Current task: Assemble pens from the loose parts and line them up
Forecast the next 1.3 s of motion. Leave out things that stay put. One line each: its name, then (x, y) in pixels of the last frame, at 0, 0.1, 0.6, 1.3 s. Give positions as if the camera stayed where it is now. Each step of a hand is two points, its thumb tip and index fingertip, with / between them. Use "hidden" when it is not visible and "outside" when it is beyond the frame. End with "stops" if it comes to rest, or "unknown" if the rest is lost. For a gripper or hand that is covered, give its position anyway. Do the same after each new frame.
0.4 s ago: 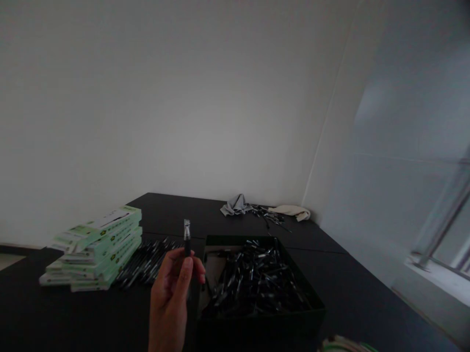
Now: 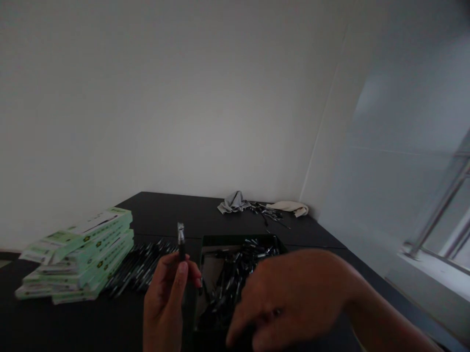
right hand: (249, 308)/(229, 300) (240, 275)/(227, 269) (218, 266)/(216, 256) (269, 267)/(262, 270)

